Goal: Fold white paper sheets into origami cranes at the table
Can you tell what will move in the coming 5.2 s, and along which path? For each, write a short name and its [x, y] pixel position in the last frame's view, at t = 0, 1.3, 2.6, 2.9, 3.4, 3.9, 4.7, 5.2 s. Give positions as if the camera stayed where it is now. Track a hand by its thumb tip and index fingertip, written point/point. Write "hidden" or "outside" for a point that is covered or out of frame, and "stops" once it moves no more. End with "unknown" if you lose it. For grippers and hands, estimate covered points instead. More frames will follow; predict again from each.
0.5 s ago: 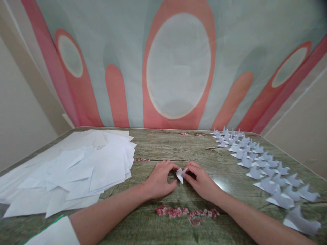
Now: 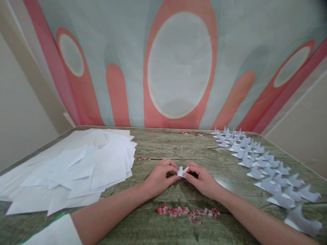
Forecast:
right hand: [183, 174]/[184, 179] [187, 171]/[187, 171] [186, 173]/[184, 175] [184, 178]/[183, 181] [186, 175]/[187, 178] [187, 177]/[187, 178] [185, 178]/[183, 179] [184, 177]/[184, 179]

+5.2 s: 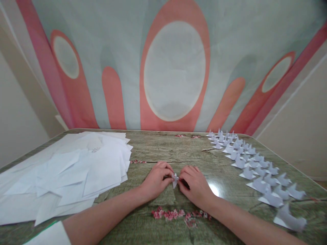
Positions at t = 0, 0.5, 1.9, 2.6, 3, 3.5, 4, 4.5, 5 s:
small white origami crane: [175, 180] [185, 160] [222, 149] hidden hidden hidden hidden hidden hidden
white paper triangle: hidden hidden hidden hidden hidden hidden [127, 162] [171, 172] [155, 175]
left hand: [175, 179]/[176, 181] [173, 176]/[175, 168] [171, 177]/[175, 177] [164, 183]/[169, 172] [119, 183]/[121, 167] [72, 174]/[74, 167] [122, 170]/[123, 165] [171, 178]/[176, 174] [151, 179]/[157, 173]
right hand: [180, 180]/[180, 182] [191, 163]/[190, 164] [222, 151]/[225, 152] [183, 172]/[184, 177] [182, 174]/[188, 180] [182, 175]/[188, 180] [180, 176]/[186, 181] [181, 176]/[180, 173] [180, 176]/[181, 179]

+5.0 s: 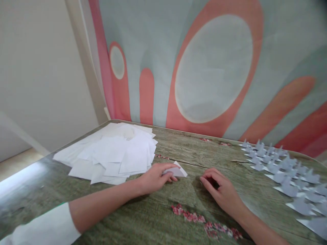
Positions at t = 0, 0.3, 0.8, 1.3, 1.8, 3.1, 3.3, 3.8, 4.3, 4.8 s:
white paper triangle: [176, 171] [100, 154] [84, 154] stops
small white paper square: hidden hidden [112, 159] [150, 157] [194, 181] [193, 177] stops
left hand: [175, 174]/[180, 169] [107, 157]/[106, 147] [119, 163]/[116, 148] [139, 161]/[149, 153] [189, 188]/[194, 179] [187, 178]/[192, 177] [187, 181]/[192, 178] [187, 183]/[192, 181] stops
right hand: [203, 179]/[203, 183] [202, 181]/[202, 182] [202, 181]/[202, 184] [202, 182]/[201, 181] [203, 187]/[201, 190] [200, 178]/[201, 183] [202, 178]/[202, 182] stops

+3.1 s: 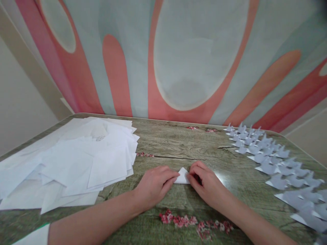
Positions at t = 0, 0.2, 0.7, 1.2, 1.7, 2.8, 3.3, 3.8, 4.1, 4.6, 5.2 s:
small white paper square: [182, 177] [183, 177] [183, 177] [183, 176] [183, 176] [186, 176] [187, 176] [190, 178] [186, 176] [186, 179] [180, 179]
left hand: [175, 180]/[181, 177] [176, 184]/[181, 178] [176, 185]/[181, 181] [176, 185]/[181, 181] [176, 185]/[181, 181] [185, 198]/[189, 178] [187, 202]/[188, 178] [188, 204]/[188, 180] [189, 209]/[190, 183] [184, 192]/[184, 183] [171, 186]/[172, 182]
right hand: [190, 176]/[191, 181] [191, 175]/[192, 181] [191, 174]/[193, 181] [190, 174]/[194, 180] [191, 174]/[194, 180] [200, 186]/[186, 182] [198, 193]/[186, 183] [211, 192]/[197, 183] [204, 190]/[190, 183] [201, 191]/[189, 186] [196, 193]/[186, 185]

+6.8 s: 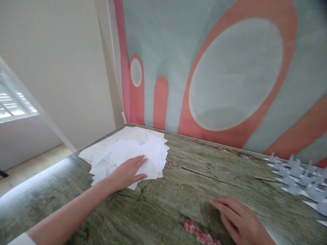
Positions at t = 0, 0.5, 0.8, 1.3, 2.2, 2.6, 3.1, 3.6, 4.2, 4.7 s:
larger white paper square: [130, 157] [131, 156] [138, 160] [209, 206] [210, 192] [210, 191] [210, 191] [208, 189] stops
left hand: [145, 176]/[147, 161] [136, 178]/[150, 161] [140, 166]/[147, 160] [193, 202]/[206, 201] unknown
right hand: [224, 214]/[211, 205] [224, 215]/[210, 204] [224, 214]/[211, 204] [226, 218]/[217, 205] [223, 204]/[222, 210] [220, 190]/[221, 198] [220, 187]/[222, 193] [219, 199]/[213, 194] stops

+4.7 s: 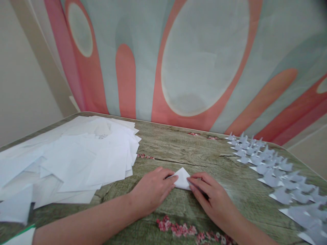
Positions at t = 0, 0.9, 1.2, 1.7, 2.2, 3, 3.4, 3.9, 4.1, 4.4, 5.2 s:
left hand: [173, 187]/[180, 180] [175, 188]/[180, 181] [174, 189]/[179, 181] [174, 189]/[179, 182] [174, 190]/[179, 181] [176, 191]/[179, 182] [177, 196]/[179, 182] [177, 195]/[180, 182] [177, 194]/[179, 182] [175, 191]/[180, 182] [176, 189]/[181, 184]
right hand: [194, 188]/[186, 182] [194, 189]/[187, 182] [193, 190]/[187, 182] [193, 190]/[187, 182] [193, 190]/[187, 182] [193, 189]/[187, 182] [192, 190]/[186, 182] [187, 193]/[181, 180] [187, 193]/[181, 180] [189, 192]/[182, 182] [191, 189]/[183, 181]

